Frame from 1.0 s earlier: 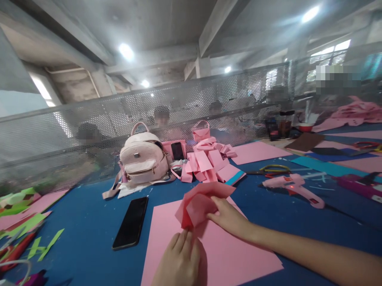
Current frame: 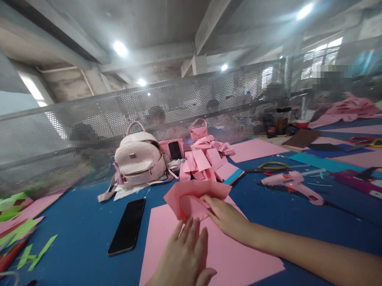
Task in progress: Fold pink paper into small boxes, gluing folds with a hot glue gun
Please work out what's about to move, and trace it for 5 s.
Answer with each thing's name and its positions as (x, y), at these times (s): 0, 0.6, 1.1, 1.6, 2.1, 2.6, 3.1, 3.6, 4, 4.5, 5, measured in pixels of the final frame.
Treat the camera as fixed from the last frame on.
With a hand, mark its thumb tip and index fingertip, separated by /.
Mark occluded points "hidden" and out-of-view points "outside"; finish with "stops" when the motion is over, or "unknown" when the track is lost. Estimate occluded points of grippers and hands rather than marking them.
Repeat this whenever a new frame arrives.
creased pink paper, partly folded into a box: (196, 203) (195, 200) (193, 197) (196, 194) (201, 204) (203, 218) (195, 205) (192, 198) (193, 203) (192, 200) (192, 198)
left hand: (215, 272)/(207, 229) (213, 273)/(205, 225) (210, 269)/(203, 222) (187, 222)/(186, 232) (186, 221)/(189, 223) (190, 229)/(193, 229) (188, 220)/(189, 222) (185, 211)/(186, 218) (181, 214)/(186, 212) (177, 214)/(181, 215) (181, 212)/(184, 203)
right hand: (208, 208)/(200, 201) (217, 226)/(201, 220) (215, 227)/(198, 219) (220, 204)/(213, 200) (219, 209)/(214, 213) (218, 204)/(212, 211) unknown

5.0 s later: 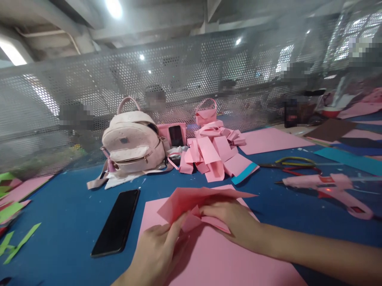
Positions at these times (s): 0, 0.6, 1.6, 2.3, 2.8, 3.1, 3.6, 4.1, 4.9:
creased pink paper, partly folded into a box: (200, 209) (194, 210) (196, 210) (198, 206) (198, 205) (198, 200) (200, 198) (205, 204) (209, 180)
left hand: (183, 232)/(187, 217) (178, 248)/(182, 241) outside/(198, 232) (198, 279)/(197, 227) (196, 267)/(194, 221) (196, 263)/(194, 221) (189, 243)/(197, 223) (194, 243)/(204, 233) (186, 199)/(199, 201)
right hand: (206, 218)/(197, 221) (203, 213)/(202, 217) (209, 218)/(197, 216) (220, 235)/(200, 221) (219, 224)/(208, 220) (229, 226)/(212, 216) (239, 229)/(221, 224) (242, 227)/(247, 239) (239, 199)/(232, 199)

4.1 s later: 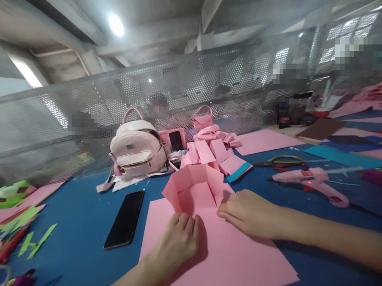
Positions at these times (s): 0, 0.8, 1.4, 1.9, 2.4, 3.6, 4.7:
creased pink paper, partly folded into a box: (198, 195) (200, 174) (205, 192) (206, 192) (198, 184) (189, 219) (203, 222)
left hand: (189, 225)/(197, 217) (183, 191)/(193, 192) (204, 201)/(210, 201) (210, 206)/(214, 206) (191, 202)/(192, 187) (181, 255)/(189, 255) (199, 244)/(195, 234)
right hand: (226, 209)/(230, 218) (222, 187)/(217, 188) (213, 200)/(213, 201) (218, 205)/(218, 206) (220, 197)/(220, 200) (206, 236)/(209, 242) (231, 222)/(223, 232)

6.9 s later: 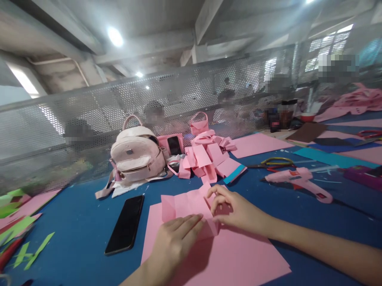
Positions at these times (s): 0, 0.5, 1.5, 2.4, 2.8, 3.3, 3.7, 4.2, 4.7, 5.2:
creased pink paper, partly folded into a box: (191, 210) (194, 207) (197, 205) (196, 208) (196, 209) (200, 210) (198, 209) (196, 210) (196, 211) (198, 208)
left hand: (195, 230)/(206, 221) (205, 225)/(210, 218) (208, 219)/(212, 220) (201, 218)/(206, 220) (202, 218)/(207, 223) (199, 221)/(203, 218) (198, 222)/(202, 223) (196, 224)/(203, 228) (199, 227)/(207, 234) (193, 223)/(198, 228)
right hand: (216, 219)/(209, 200) (218, 219)/(222, 208) (211, 216)/(214, 216) (209, 216)/(214, 219) (209, 214)/(212, 218) (212, 212)/(218, 215) (211, 210)/(217, 215) (208, 216)/(210, 222) (205, 221)/(206, 228) (215, 212)/(220, 219)

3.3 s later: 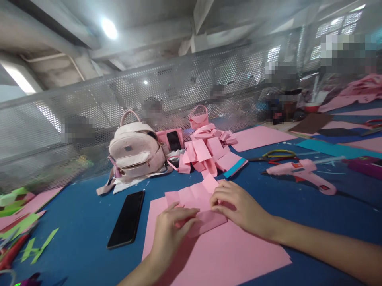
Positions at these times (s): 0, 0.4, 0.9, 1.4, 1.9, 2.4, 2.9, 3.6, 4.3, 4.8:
creased pink paper, partly folded into a box: (198, 205) (197, 204) (194, 205) (194, 206) (196, 203) (193, 193) (201, 208) (199, 205) (198, 190) (197, 177)
left hand: (198, 216)/(202, 213) (196, 217)/(200, 218) (194, 219)/(201, 224) (197, 222)/(205, 229) (192, 218)/(196, 223) (192, 241)/(205, 230) (205, 255)/(208, 241) (205, 246)/(205, 228) (195, 222)/(201, 215) (192, 201)/(194, 206)
right hand: (211, 206)/(217, 210) (210, 205)/(216, 209) (207, 211)/(209, 216) (204, 216)/(204, 223) (214, 207)/(219, 214) (217, 218)/(207, 219) unknown

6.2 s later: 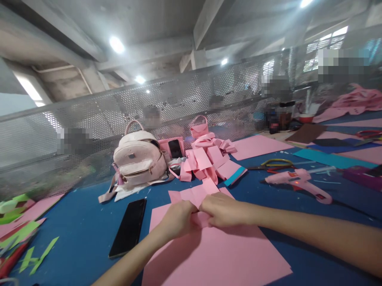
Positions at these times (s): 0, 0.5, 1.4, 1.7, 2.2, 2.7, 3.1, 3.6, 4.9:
creased pink paper, partly folded into a box: (196, 200) (196, 203) (194, 197) (194, 200) (182, 212) (191, 234) (206, 239) (211, 240) (221, 253)
left hand: (193, 225)/(194, 224) (191, 231)/(191, 226) (193, 220)/(181, 213) (198, 226)/(187, 219) (180, 194)/(186, 193) (181, 211)/(186, 210) (184, 215)/(186, 218) (183, 214)/(187, 218) (196, 226)/(197, 228)
right hand: (213, 221)/(211, 221) (217, 224)/(215, 217) (210, 203)/(211, 206) (205, 208)/(203, 213) (194, 205)/(197, 210) (196, 203)/(200, 213) (204, 211)/(204, 211) (210, 207)/(207, 210) (212, 215)/(210, 222)

